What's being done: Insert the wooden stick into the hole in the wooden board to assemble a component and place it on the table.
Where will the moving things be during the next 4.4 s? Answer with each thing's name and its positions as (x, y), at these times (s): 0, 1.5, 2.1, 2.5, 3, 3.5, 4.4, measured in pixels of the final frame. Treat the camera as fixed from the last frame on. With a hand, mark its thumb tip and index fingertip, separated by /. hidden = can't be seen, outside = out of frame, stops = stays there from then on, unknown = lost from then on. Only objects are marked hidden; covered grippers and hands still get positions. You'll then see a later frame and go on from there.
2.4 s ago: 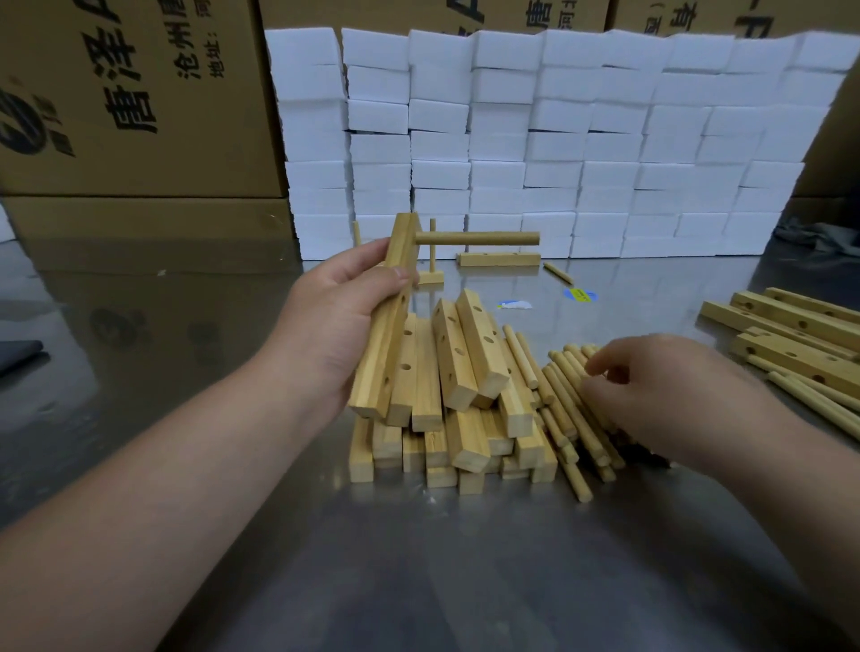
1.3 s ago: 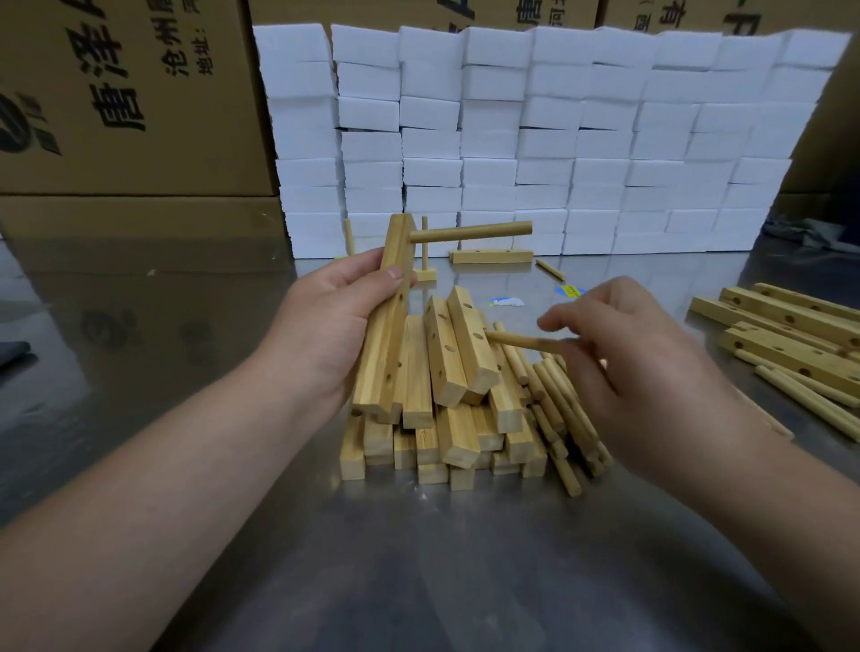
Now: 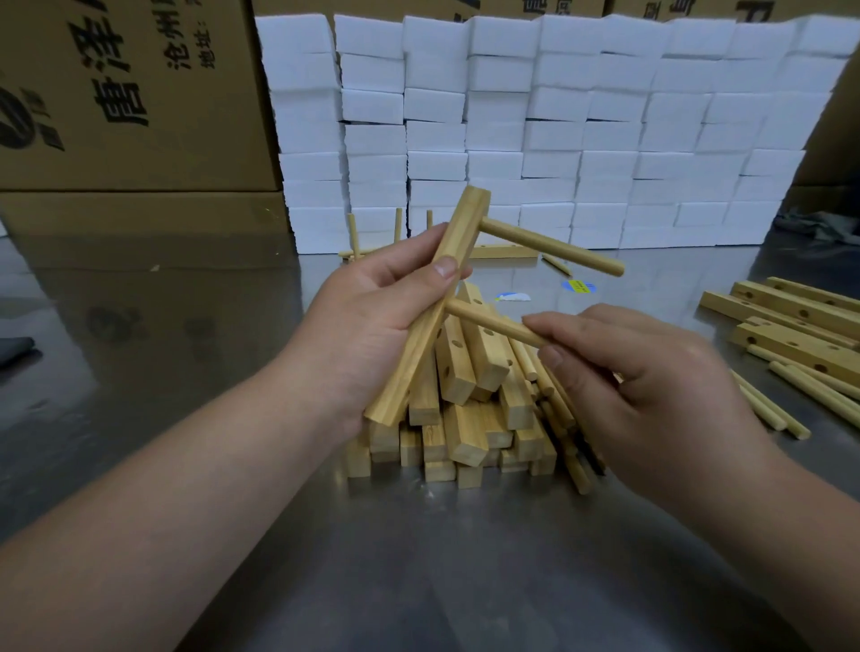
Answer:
wooden board with holes: (430, 307) (386, 274) (402, 278) (399, 270) (422, 269) (425, 261) (451, 256)
round wooden stick: (552, 247) (456, 179) (479, 204) (462, 191) (504, 197) (516, 187) (549, 202)
round wooden stick: (504, 327) (463, 243) (477, 255) (471, 236) (499, 254) (504, 252) (535, 276)
round wooden stick: hidden hidden hidden (561, 299) (488, 324) (482, 339) (501, 367)
left hand: (453, 262)/(465, 223) (386, 243)/(404, 244) (400, 278)/(420, 253) (406, 266)/(418, 250) (417, 267)/(431, 248) (413, 261)/(428, 234) (449, 276)/(478, 281)
right hand: (539, 350)/(510, 322) (591, 325)/(565, 326) (528, 376)/(514, 351) (618, 288)/(596, 267) (562, 315)/(541, 293) (519, 360)/(489, 329) (514, 375)/(465, 351)

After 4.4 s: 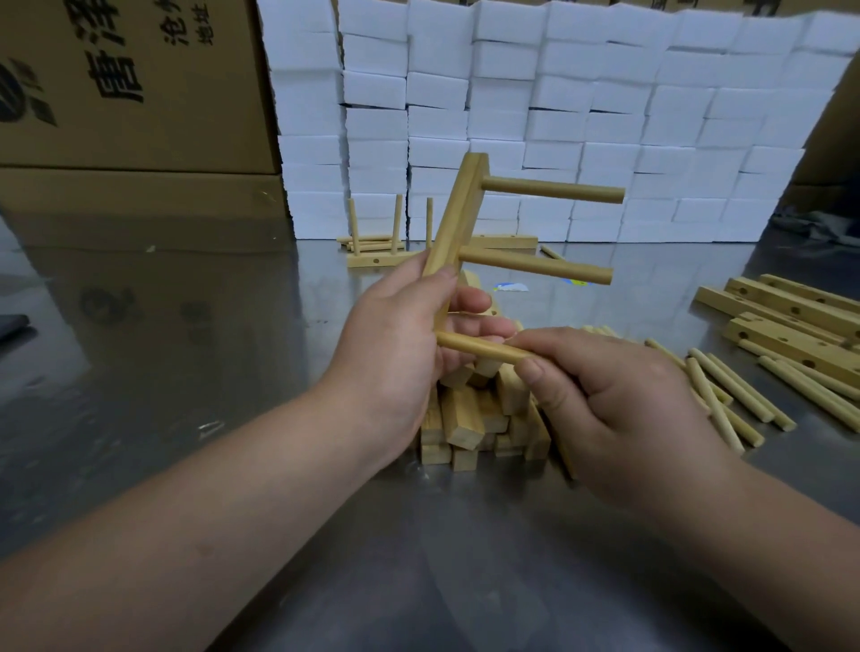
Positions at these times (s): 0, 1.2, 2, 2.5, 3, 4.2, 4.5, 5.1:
wooden board with holes: (453, 242) (455, 265) (518, 274) (334, 299) (353, 312) (398, 258) (398, 256) (397, 251)
round wooden stick: (552, 190) (548, 176) (615, 207) (383, 258) (399, 260) (429, 227) stops
round wooden stick: (536, 263) (468, 194) (506, 199) (337, 255) (351, 272) (392, 230) stops
round wooden stick: (500, 352) (372, 216) (413, 194) (282, 250) (296, 279) (354, 229) stops
left hand: (450, 262)/(480, 268) (427, 278)/(465, 303) (420, 280)/(422, 253) (285, 297)/(276, 284) (306, 315)/(292, 310) (348, 264)/(351, 270) (342, 264)/(330, 241) (374, 286)/(380, 294)
right hand: (513, 360)/(465, 336) (595, 281)/(613, 222) (565, 301)/(566, 279) (577, 300)/(574, 284) (567, 310)/(555, 300) (541, 350)/(510, 328) (533, 348)/(523, 320) (541, 369)/(498, 330)

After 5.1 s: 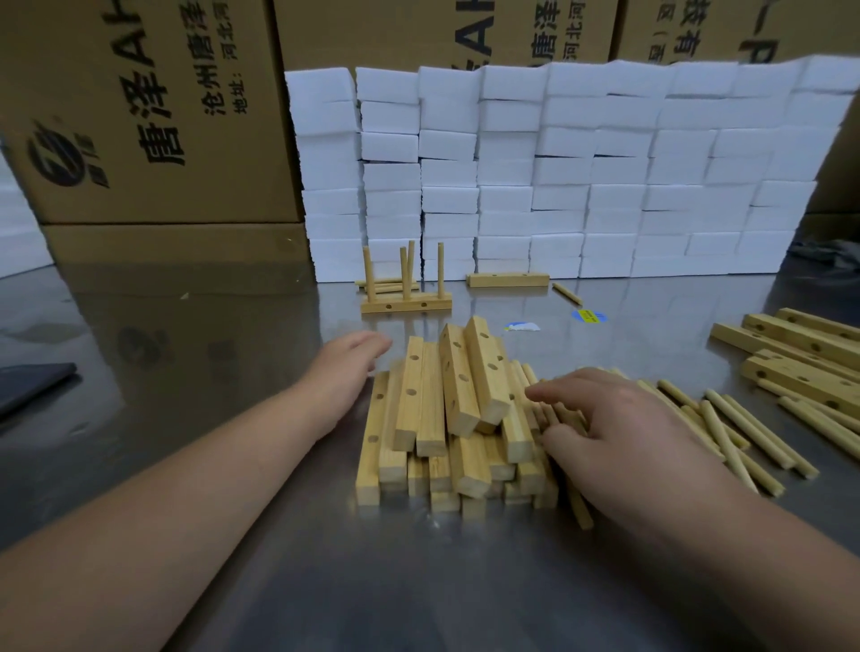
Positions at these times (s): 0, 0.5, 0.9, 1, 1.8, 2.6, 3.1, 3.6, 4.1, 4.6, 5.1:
wooden board with holes: (408, 391) (412, 394) (394, 400) (395, 393) (387, 350) (386, 327) (420, 344) (516, 345) (528, 370) (427, 314) (425, 362)
round wooden stick: hidden hidden hidden hidden (534, 343) (506, 349) (504, 348) (530, 289) (541, 285) (531, 324) (534, 328)
left hand: (387, 332)/(394, 338) (441, 386)/(442, 335) (414, 386)/(429, 342) (406, 384)/(421, 336) (402, 360)/(401, 291) (370, 301)/(371, 292) (422, 329)/(419, 305) (523, 396)/(541, 316) (530, 355)/(552, 316) (438, 296)/(438, 237) (439, 330)/(466, 280)
right hand: (545, 418)/(505, 377) (544, 422)/(501, 365) (549, 414)/(518, 387) (545, 412)/(524, 390) (584, 356)/(552, 327) (568, 367)/(521, 343) (565, 367)/(516, 344) (552, 349)/(528, 363) (550, 362)/(517, 370) (580, 353)/(547, 348) (583, 354)/(550, 332)

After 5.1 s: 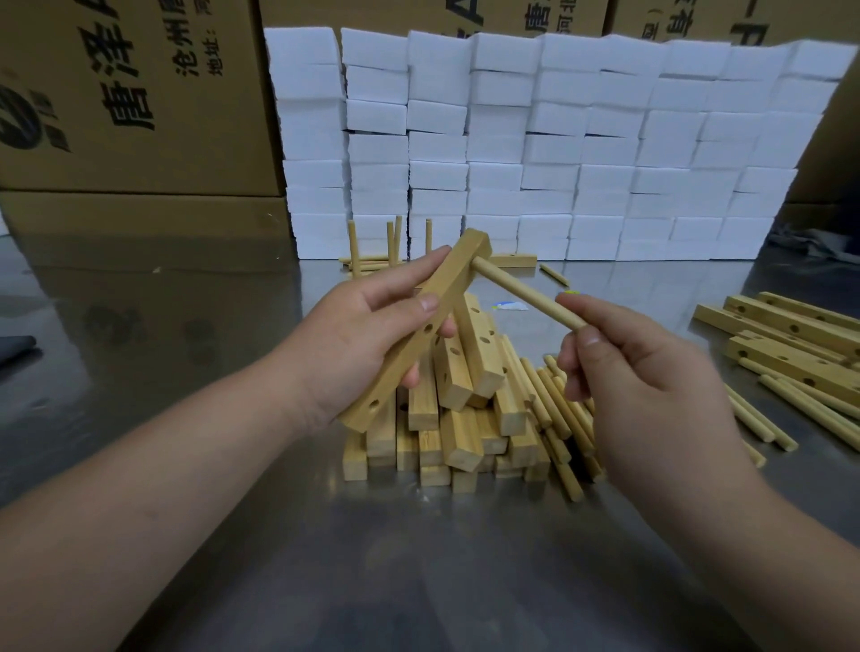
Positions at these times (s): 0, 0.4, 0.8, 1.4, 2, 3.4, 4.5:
wooden board with holes: (418, 331) (422, 341) (414, 346) (418, 336) (363, 314) (415, 311) (431, 296)
round wooden stick: (532, 296) (536, 302) (530, 309) (532, 301) (445, 232) (516, 253) (536, 260)
left hand: (432, 300)/(461, 246) (446, 309)/(480, 262) (441, 314)/(480, 276) (441, 305)/(480, 259) (365, 268)/(387, 262) (415, 300)/(453, 273) (430, 287)/(453, 249)
right hand: (581, 323)/(549, 299) (570, 323)/(531, 303) (569, 330)/(533, 352) (573, 307)/(530, 323) (560, 383)/(554, 381) (540, 353)/(507, 326) (533, 363)/(507, 329)

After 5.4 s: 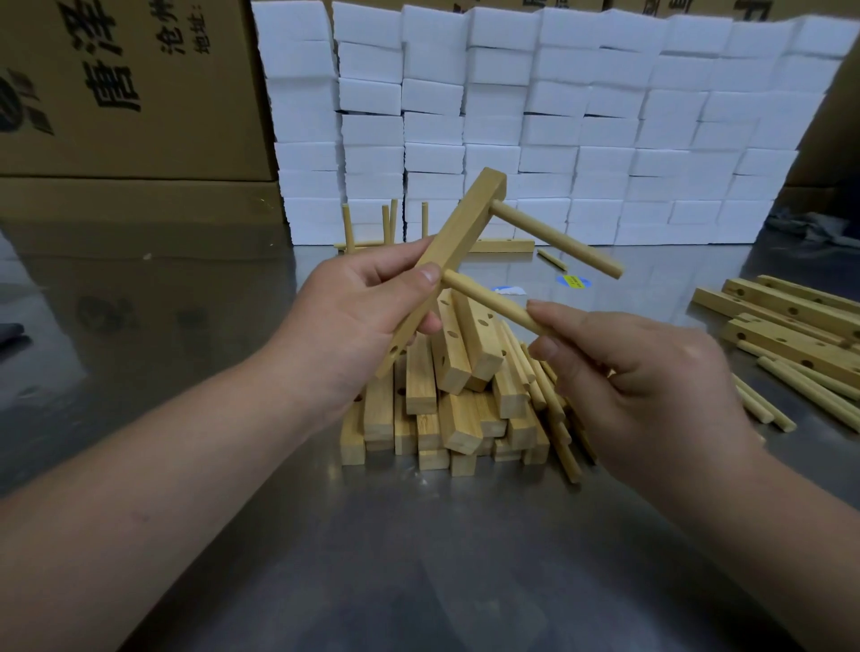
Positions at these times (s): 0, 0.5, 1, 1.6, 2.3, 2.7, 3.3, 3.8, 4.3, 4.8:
wooden board with holes: (437, 269) (440, 266) (461, 248) (393, 243) (401, 250) (399, 249) (410, 242) (426, 237) (424, 239) (440, 224)
round wooden stick: (556, 239) (563, 241) (593, 209) (477, 175) (488, 191) (486, 189) (485, 159) (513, 163) (512, 166) (543, 154)
round wooden stick: (501, 305) (507, 304) (537, 277) (466, 226) (476, 241) (473, 240) (486, 210) (508, 223) (505, 226) (532, 227)
round wooden stick: hidden hidden hidden hidden hidden hidden (529, 309) (506, 311) (498, 324) (502, 328)
left hand: (436, 260)/(464, 243) (439, 258)/(469, 236) (437, 261)/(447, 204) (357, 256)/(402, 261) (369, 255)/(408, 250) (365, 257)/(399, 251) (387, 253)/(421, 252) (398, 256)/(426, 257) (395, 261)/(426, 262) (412, 252)/(443, 227)
right hand: (540, 346)/(518, 304) (545, 324)/(527, 304) (575, 298)/(558, 270) (553, 397)/(514, 365) (550, 390)/(508, 365) (544, 370)/(517, 359) (557, 313)/(554, 294) (561, 323)/(554, 297) (543, 341)/(519, 329) (523, 340)/(490, 331)

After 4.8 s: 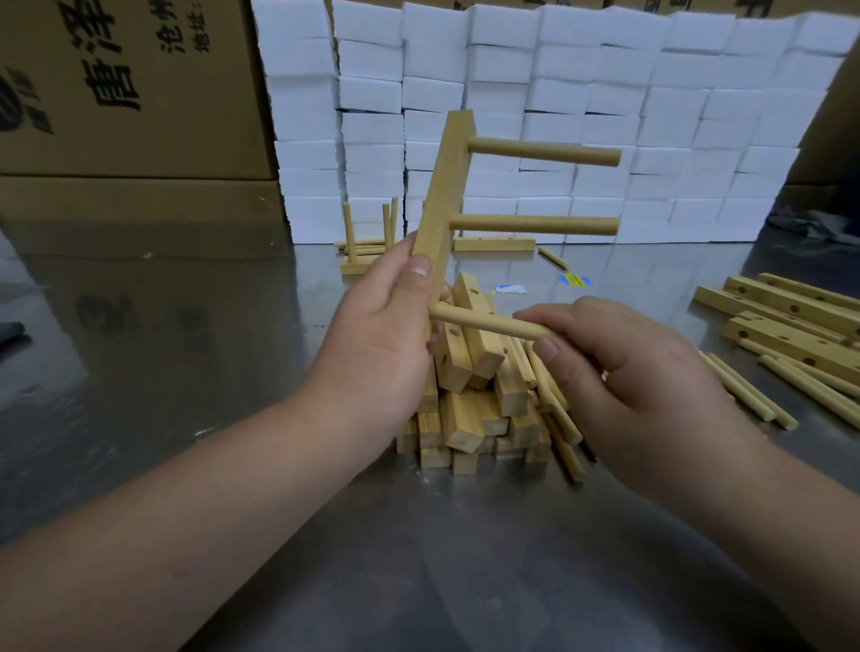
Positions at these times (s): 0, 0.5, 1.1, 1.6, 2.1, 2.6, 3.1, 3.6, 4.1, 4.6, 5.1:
wooden board with holes: (441, 222) (464, 232) (442, 215) (446, 219) (442, 219) (444, 258) (505, 303) (518, 298) (409, 251) (338, 302) (350, 314)
round wooden stick: (544, 151) (584, 189) (565, 142) (576, 157) (572, 153) (513, 132) (633, 204) (622, 208) (471, 169) (392, 254) (402, 267)
round wooden stick: (533, 224) (553, 267) (547, 228) (547, 248) (542, 244) (460, 159) (517, 205) (527, 208) (405, 174) (348, 252) (356, 271)
round wooden stick: (504, 325) (509, 338) (500, 338) (497, 351) (497, 344) (368, 193) (398, 203) (428, 203) (323, 183) (287, 248) (298, 271)
left hand: (414, 250)/(444, 224) (437, 267)/(467, 226) (423, 261)/(460, 225) (422, 275)/(450, 206) (444, 268)/(439, 212) (404, 258)/(451, 278) (414, 263)/(436, 291) (438, 304)/(434, 273) (340, 259)/(338, 234) (291, 298)/(280, 283) (306, 311)/(292, 299)
right hand: (525, 338)/(491, 329) (533, 344)/(504, 331) (528, 347)/(485, 326) (514, 363)/(477, 386) (515, 318)/(484, 360) (599, 278)/(596, 243) (564, 289)/(568, 275) (580, 275)/(577, 271) (582, 279)/(589, 263) (578, 293)/(576, 280) (565, 302)/(559, 288)

